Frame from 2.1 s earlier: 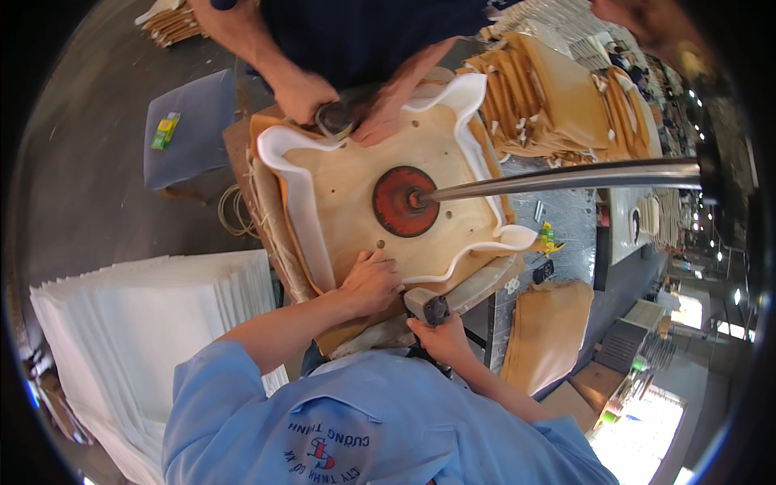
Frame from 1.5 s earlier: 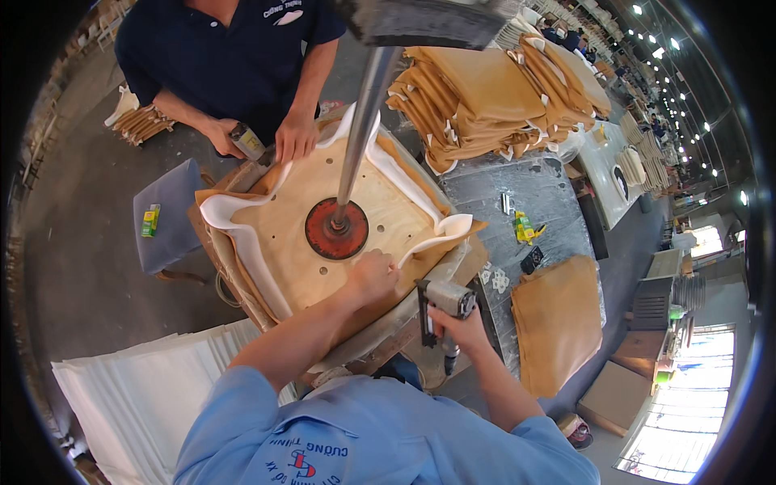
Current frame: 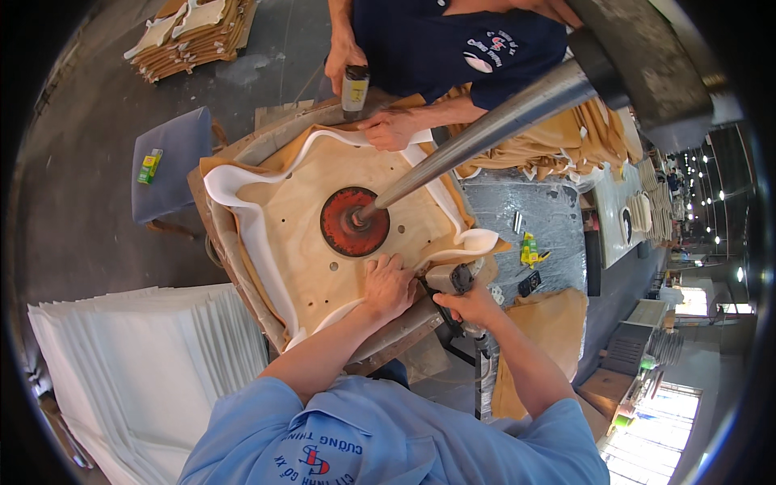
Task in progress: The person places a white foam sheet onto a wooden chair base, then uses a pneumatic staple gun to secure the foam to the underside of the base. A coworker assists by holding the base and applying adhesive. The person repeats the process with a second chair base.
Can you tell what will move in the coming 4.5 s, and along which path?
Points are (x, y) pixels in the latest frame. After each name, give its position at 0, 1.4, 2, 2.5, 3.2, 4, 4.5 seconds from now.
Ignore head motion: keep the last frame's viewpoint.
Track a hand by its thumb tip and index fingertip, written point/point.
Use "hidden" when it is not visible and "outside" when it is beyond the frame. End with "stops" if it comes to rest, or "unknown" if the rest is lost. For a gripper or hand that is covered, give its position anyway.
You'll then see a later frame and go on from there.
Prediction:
grey pneumatic staple gun: (450, 281) (435, 291) (434, 295) (433, 292) (423, 299) (418, 302) (412, 312)
left hand: (414, 283)/(410, 281) (404, 291)/(398, 291) (399, 293)/(393, 293) (386, 299)/(380, 295) (393, 296)/(388, 294) stops
right hand: (435, 297)/(442, 294) (423, 306)/(432, 305) (419, 311)/(427, 309) (416, 306)/(423, 305) (408, 314)/(418, 314) (403, 319)/(415, 314) (396, 324)/(406, 321)

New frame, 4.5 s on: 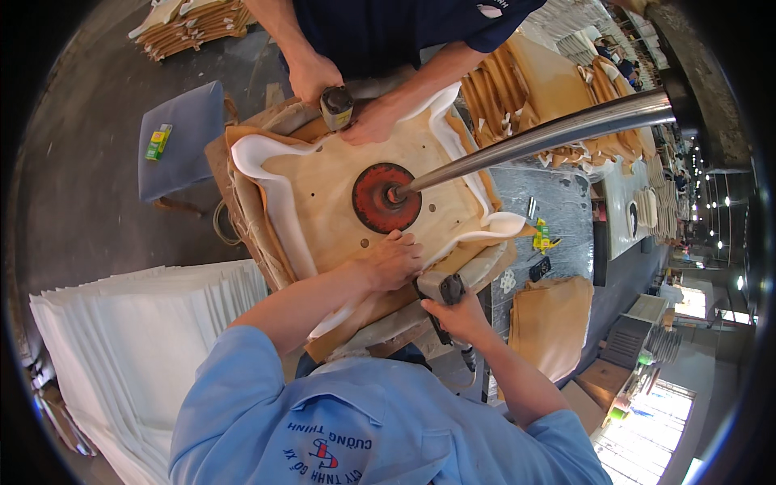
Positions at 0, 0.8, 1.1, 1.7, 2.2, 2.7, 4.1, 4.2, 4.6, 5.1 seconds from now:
grey pneumatic staple gun: (439, 290) (434, 293) (434, 289) (443, 312) (437, 316) (417, 309) (421, 294) (419, 295) (420, 298) (425, 303)
wooden chair seat base with white foam and tan cover: (371, 206) (371, 206) (371, 204) (370, 202) (383, 218) (383, 218) (383, 218) (383, 218) (383, 218) (378, 206)
left hand: (418, 274)/(412, 272) (407, 278)/(402, 273) (408, 278)/(402, 273) (405, 265)/(398, 263) (381, 374)/(386, 361) (366, 353)/(365, 350) (375, 346)/(374, 337) (371, 348)/(373, 338) (283, 321)/(286, 308) (305, 309)/(300, 288)
right hand: (424, 301)/(433, 299) (418, 310)/(428, 312) (416, 307)/(427, 310) (423, 326)/(432, 319) (414, 320)/(427, 302) (399, 319)/(418, 292) (404, 313)/(416, 285) (402, 314)/(414, 285) (404, 315)/(418, 287) (406, 316)/(422, 291)

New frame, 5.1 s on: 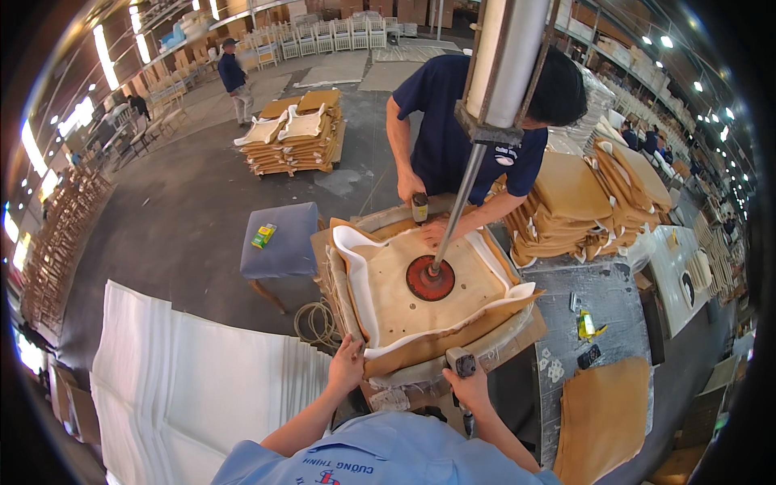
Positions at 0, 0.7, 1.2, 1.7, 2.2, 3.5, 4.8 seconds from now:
grey pneumatic staple gun: (461, 364) (457, 365) (463, 366) (482, 373) (466, 389) (489, 342) (459, 354)
left hand: (362, 354)/(361, 340) (347, 351)/(359, 326) (353, 353)/(363, 328) (378, 370)/(382, 345) (418, 363)/(425, 348) (468, 347)/(465, 344) (428, 352)/(424, 352)
right hand: (443, 371)/(459, 356) (441, 371)/(459, 352) (446, 369)/(464, 352) (462, 380)/(472, 370) (448, 396)/(461, 382) (476, 350)/(482, 356) (442, 360)/(448, 363)

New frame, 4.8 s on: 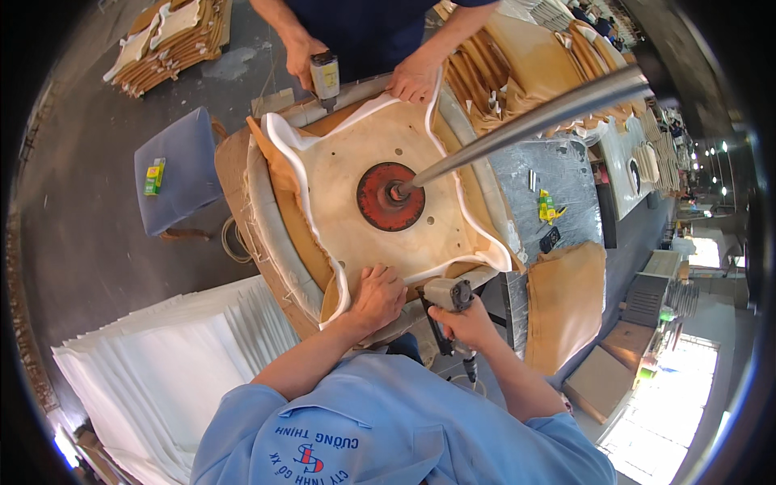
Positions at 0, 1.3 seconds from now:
grey pneumatic staple gun: (447, 297) (480, 279)
left hand: (405, 291)/(400, 292) (450, 278)/(443, 265)
right hand: (430, 309)/(435, 308) (465, 289)/(468, 286)

